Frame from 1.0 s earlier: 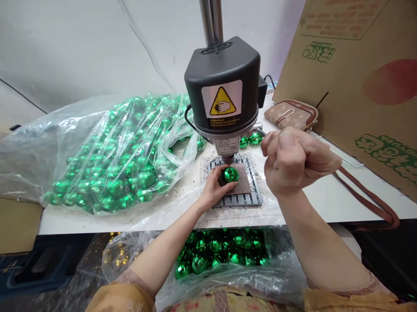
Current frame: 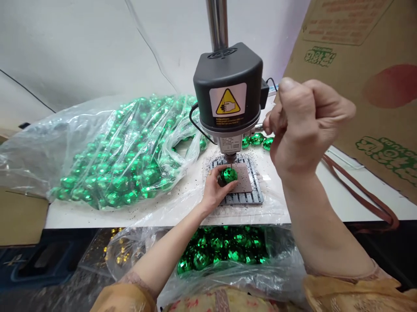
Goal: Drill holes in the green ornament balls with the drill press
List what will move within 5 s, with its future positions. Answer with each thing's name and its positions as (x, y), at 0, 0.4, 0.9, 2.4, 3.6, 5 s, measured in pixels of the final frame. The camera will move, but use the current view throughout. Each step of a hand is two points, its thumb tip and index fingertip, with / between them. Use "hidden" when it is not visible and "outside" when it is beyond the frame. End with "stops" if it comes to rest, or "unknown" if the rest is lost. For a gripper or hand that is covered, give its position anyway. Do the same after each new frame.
green faceted ornament ball: (229, 176) (190, 241) hidden hidden hidden hidden
green faceted ornament ball: hidden hidden hidden hidden (213, 172) (231, 173)
left hand: (236, 181)/(227, 168) (199, 258)/(201, 242) (184, 161)/(193, 154) (191, 159)/(191, 148) (208, 163)/(212, 160) (237, 181)/(230, 165)
right hand: (283, 82)/(291, 128) (290, 82)/(297, 124) (288, 85)/(288, 128) (289, 89)/(292, 136) (291, 88)/(292, 134) (292, 86)/(292, 134)

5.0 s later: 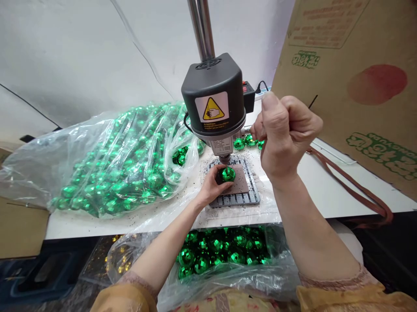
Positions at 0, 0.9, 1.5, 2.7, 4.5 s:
drill press lever with red knob: (272, 126) (270, 134) (269, 147) (269, 126) (262, 91)
green faceted ornament ball: (228, 175) (229, 175) (229, 176) (207, 221) hidden
left hand: (234, 183)/(227, 167) (235, 180)/(229, 167) (235, 181)/(228, 168) (214, 226)/(205, 209) (177, 297)/(183, 308)
right hand: (265, 94)/(274, 136) (269, 109)/(273, 145) (266, 131)/(281, 161) (267, 90)/(274, 129) (209, 282)/(198, 270)

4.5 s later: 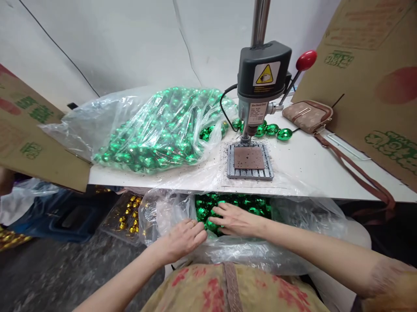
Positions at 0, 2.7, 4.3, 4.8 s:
green faceted ornament ball: (259, 131) (259, 131) (259, 131) (269, 133)
green faceted ornament ball: (272, 130) hidden (209, 156) (216, 149)
green faceted ornament ball: (284, 134) (287, 134) (202, 166) (206, 162)
left hand: (195, 231)/(198, 239) (217, 193)/(220, 186) (202, 146)/(208, 147) (219, 151)/(220, 141)
right hand: (219, 229)/(211, 220) (260, 135)/(262, 128) unknown

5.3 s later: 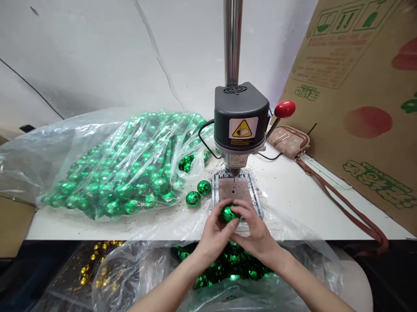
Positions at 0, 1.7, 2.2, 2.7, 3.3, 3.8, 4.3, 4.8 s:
drill press lever with red knob: (280, 115) hidden (287, 134) (285, 157) (284, 167) (281, 172) (285, 146) (284, 146)
green faceted ornament ball: (229, 214) (234, 187) (234, 187) (234, 188) (235, 188) (234, 189) (231, 209) hidden
left hand: (236, 218)/(231, 199) (240, 193)/(234, 180) (239, 193)/(234, 180) (239, 194)/(234, 180) (239, 194)/(234, 181) (239, 195)/(234, 181) (239, 218)/(232, 203) (207, 193)/(209, 182)

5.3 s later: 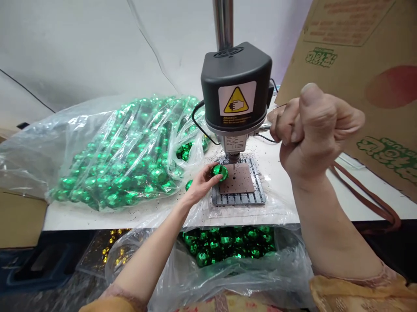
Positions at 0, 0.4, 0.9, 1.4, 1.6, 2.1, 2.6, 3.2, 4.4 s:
drill press lever with red knob: (292, 123) (297, 122) (298, 116) (291, 128) (289, 137) (287, 146) (284, 150) (290, 117) (291, 118)
green faceted ornament ball: (220, 172) (227, 172) (233, 174) (235, 174) (235, 174) (235, 174) (234, 174) (228, 185) hidden
green faceted ornament ball: (190, 185) (190, 185) (190, 185) (190, 185) (190, 185) (190, 185) (190, 185) (190, 185) (218, 170)
left hand: (222, 175)/(220, 163) (231, 177)/(225, 164) (240, 179)/(234, 165) (242, 181)/(233, 166) (241, 181)/(233, 166) (241, 181)/(233, 166) (241, 181)/(233, 167) (237, 191)/(227, 180) (220, 167)/(217, 162)
right hand: (300, 91)/(294, 141) (309, 85)/(299, 139) (302, 77)/(300, 133) (298, 95)/(298, 145) (297, 111)/(301, 155) (286, 135)/(301, 164) (276, 151)/(295, 172) (292, 83)/(295, 132) (297, 82)/(298, 133)

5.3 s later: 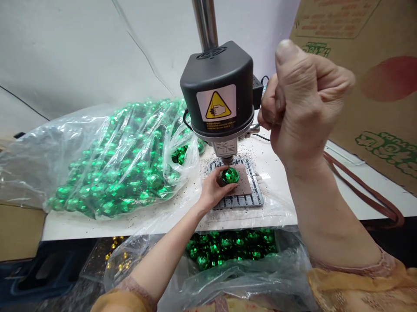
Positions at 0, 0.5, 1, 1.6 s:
drill press lever with red knob: (280, 106) (282, 129) (280, 146) (277, 153)
right hand: (278, 41)/(288, 109) (279, 96)/(288, 148) (277, 132)/(291, 166) (270, 150)/(291, 173)

